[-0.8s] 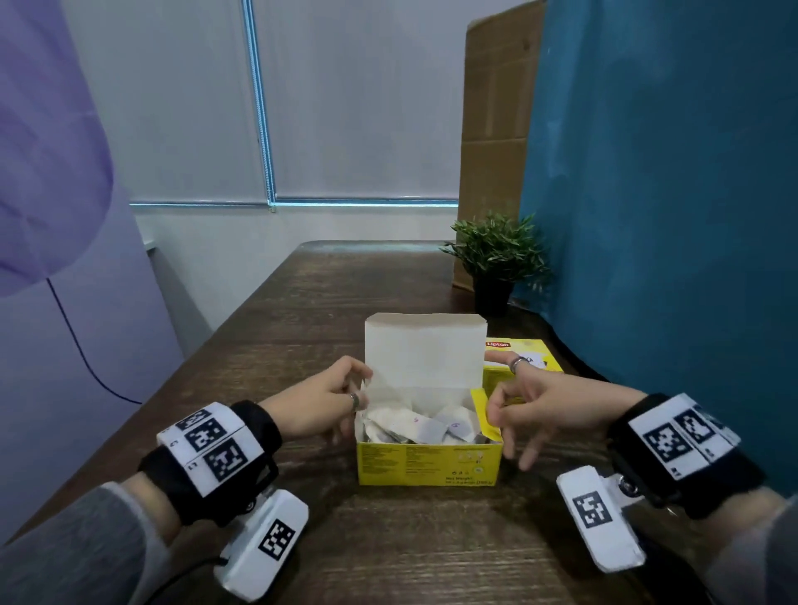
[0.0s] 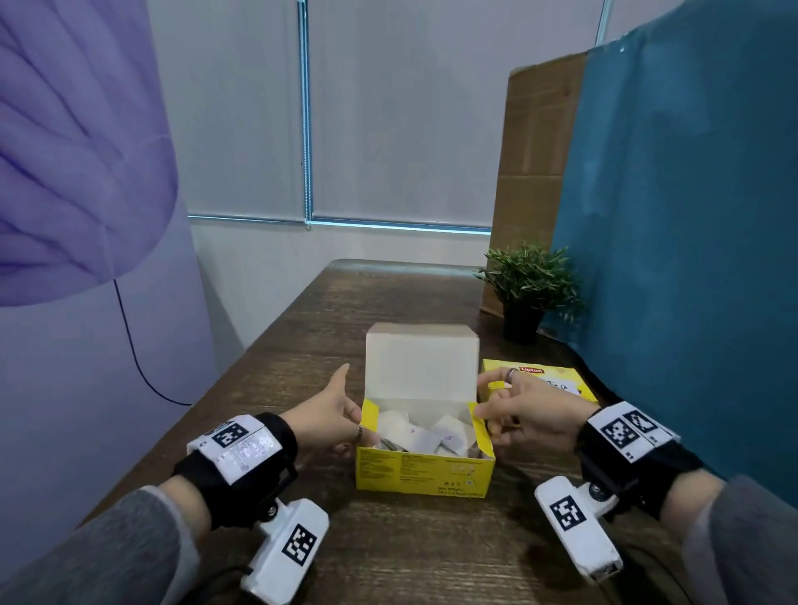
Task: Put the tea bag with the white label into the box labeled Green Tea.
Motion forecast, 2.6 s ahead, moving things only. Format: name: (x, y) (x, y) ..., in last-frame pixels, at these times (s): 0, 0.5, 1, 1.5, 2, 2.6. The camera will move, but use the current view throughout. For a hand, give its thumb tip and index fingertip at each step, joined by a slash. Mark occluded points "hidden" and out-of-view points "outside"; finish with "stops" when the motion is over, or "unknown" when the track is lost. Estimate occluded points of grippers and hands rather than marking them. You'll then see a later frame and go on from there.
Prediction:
yellow Lipton box labeled Green Tea: (424, 450) (427, 454) (423, 450) (516, 444) (551, 428) (535, 410)
left hand: (378, 444)/(345, 358) (403, 442)/(410, 395) (389, 450)/(401, 406) (462, 451)/(483, 422) (508, 446)/(516, 401) (482, 428)/(497, 383)
right hand: (474, 423)/(470, 389) (462, 429)/(442, 399) (459, 447)/(450, 421) (561, 443)/(547, 432) (608, 425)/(585, 420) (558, 382)/(560, 381)

